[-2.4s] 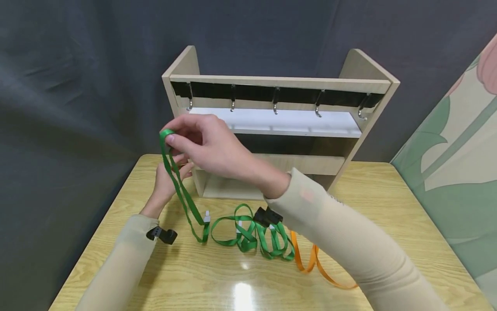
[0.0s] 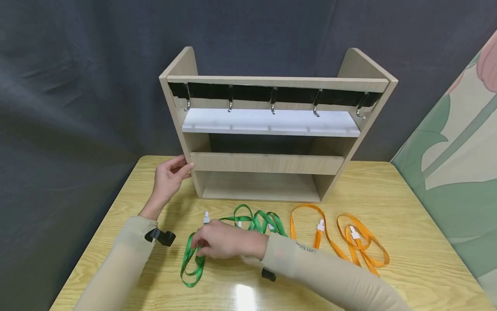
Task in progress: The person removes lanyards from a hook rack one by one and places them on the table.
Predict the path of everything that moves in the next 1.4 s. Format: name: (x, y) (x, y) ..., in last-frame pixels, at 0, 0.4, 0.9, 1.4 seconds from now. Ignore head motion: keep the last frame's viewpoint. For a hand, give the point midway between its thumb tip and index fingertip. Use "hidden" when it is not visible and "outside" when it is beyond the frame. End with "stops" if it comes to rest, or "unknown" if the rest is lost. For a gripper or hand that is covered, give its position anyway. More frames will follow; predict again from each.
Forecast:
right hand: (200, 254) (200, 258) (221, 225) (256, 197)

